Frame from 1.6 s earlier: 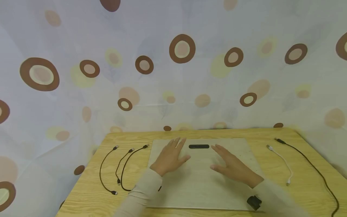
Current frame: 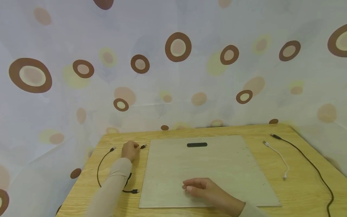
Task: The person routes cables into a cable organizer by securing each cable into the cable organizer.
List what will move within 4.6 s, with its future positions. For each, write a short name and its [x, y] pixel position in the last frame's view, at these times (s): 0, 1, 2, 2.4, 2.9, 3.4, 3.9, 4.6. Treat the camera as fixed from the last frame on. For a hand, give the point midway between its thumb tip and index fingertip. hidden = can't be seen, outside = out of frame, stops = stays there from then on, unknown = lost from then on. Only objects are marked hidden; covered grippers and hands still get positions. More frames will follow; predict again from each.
thick black USB cable: [125, 189] [125, 192] [119, 184] [118, 184] [118, 183] stops
right hand: [189, 181] [188, 180] [160, 180] [145, 190] [142, 192] [143, 191] [142, 190] [141, 193]

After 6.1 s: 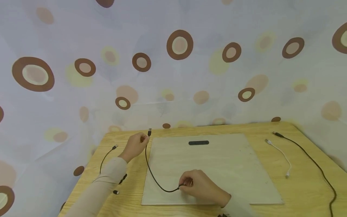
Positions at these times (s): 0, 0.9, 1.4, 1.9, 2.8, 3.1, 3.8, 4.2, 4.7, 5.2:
thick black USB cable: [151, 172] [184, 174] [195, 171] [200, 169] [201, 168] [201, 168] [202, 168] stops
left hand: [154, 138] [183, 139] [192, 139] [195, 141] stops
right hand: [183, 185] [216, 172] [224, 169] [229, 168] [228, 167] [228, 168] [230, 167] [232, 167] stops

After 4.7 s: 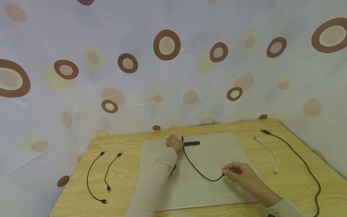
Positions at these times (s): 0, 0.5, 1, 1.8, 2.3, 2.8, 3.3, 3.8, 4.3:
left hand: [184, 142] [185, 142] [185, 142] [185, 142] [185, 142] [183, 141] [182, 148] [160, 145] [140, 143]
right hand: [224, 168] [225, 167] [229, 169] [229, 171] [227, 167] [224, 171] [208, 177] [191, 184] [182, 188]

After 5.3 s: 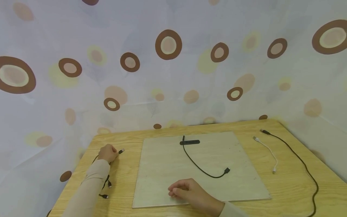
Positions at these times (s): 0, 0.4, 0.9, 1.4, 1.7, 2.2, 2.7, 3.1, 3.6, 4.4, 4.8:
short thin black USB cable: [108, 179] [108, 181] [107, 181] [107, 172] [112, 168] [113, 163] [117, 158] [125, 155] [132, 159] [144, 165] [148, 165]
left hand: [123, 151] [124, 152] [123, 152] [124, 151] [125, 151] [126, 144] [129, 137] [134, 133] [141, 135] [150, 139] [153, 141]
right hand: [175, 186] [174, 186] [174, 186] [170, 184] [169, 183] [172, 181] [173, 180] [172, 174] [167, 169] [163, 174] [164, 176]

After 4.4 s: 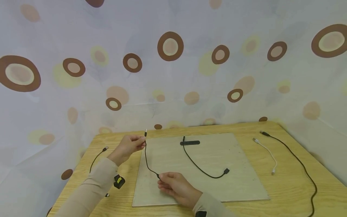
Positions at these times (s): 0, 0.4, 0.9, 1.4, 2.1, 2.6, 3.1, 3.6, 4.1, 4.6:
short thin black USB cable: [146, 159] [148, 161] [154, 160] [171, 159] [189, 159] [194, 154] [192, 153] stops
left hand: [151, 138] [153, 140] [158, 140] [172, 142] [188, 143] [189, 140] stops
right hand: [163, 174] [164, 175] [175, 170] [196, 165] [212, 163] [213, 160] [208, 160] stops

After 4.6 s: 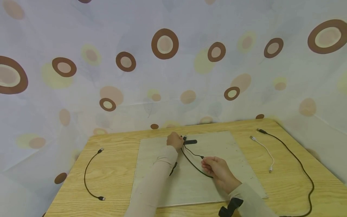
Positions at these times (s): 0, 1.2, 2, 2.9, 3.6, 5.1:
short thin black USB cable: [190, 151] [190, 152] [192, 152] [190, 158] stops
left hand: [186, 140] [187, 140] [186, 139] [186, 139] [186, 140] [121, 146]
right hand: [206, 157] [205, 159] [207, 164] [211, 160] [210, 161] [174, 184]

